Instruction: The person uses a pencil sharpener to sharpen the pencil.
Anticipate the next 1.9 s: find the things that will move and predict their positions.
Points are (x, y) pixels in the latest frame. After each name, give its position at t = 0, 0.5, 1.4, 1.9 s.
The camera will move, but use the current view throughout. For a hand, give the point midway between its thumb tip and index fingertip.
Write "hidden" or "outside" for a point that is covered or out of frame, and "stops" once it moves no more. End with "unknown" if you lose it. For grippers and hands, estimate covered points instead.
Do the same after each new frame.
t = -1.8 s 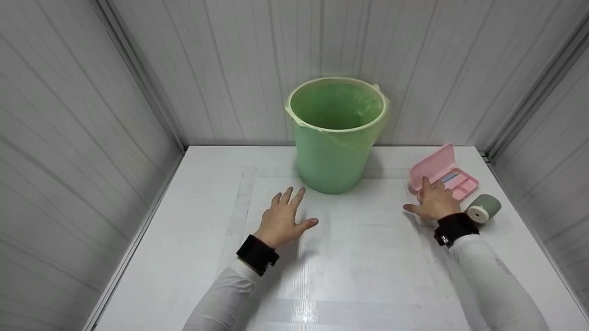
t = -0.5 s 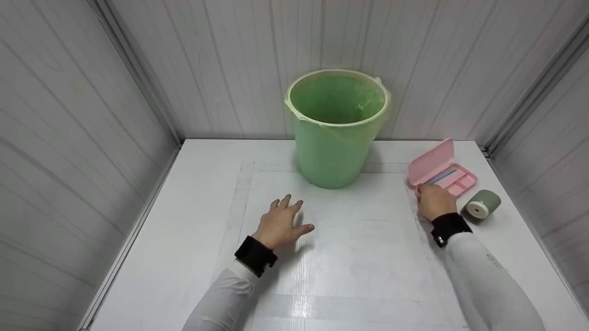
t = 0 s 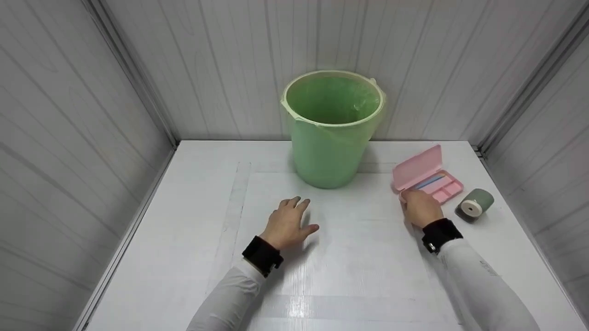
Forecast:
pink pencil case: (427, 178) (409, 189) (368, 203) (351, 205)
blue pencil: (425, 184) (412, 192) (369, 208) (353, 211)
right hand: (402, 203) (386, 216) (343, 236) (326, 243)

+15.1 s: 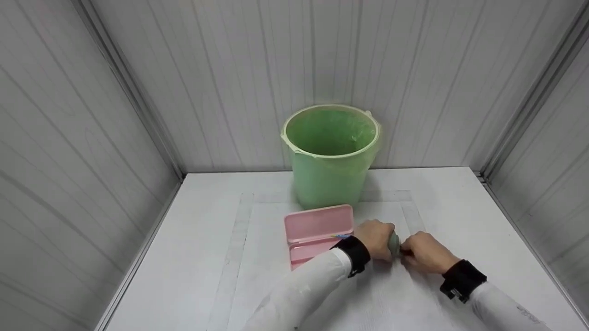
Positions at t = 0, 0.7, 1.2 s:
right hand: (398, 257) (409, 253) (411, 245)

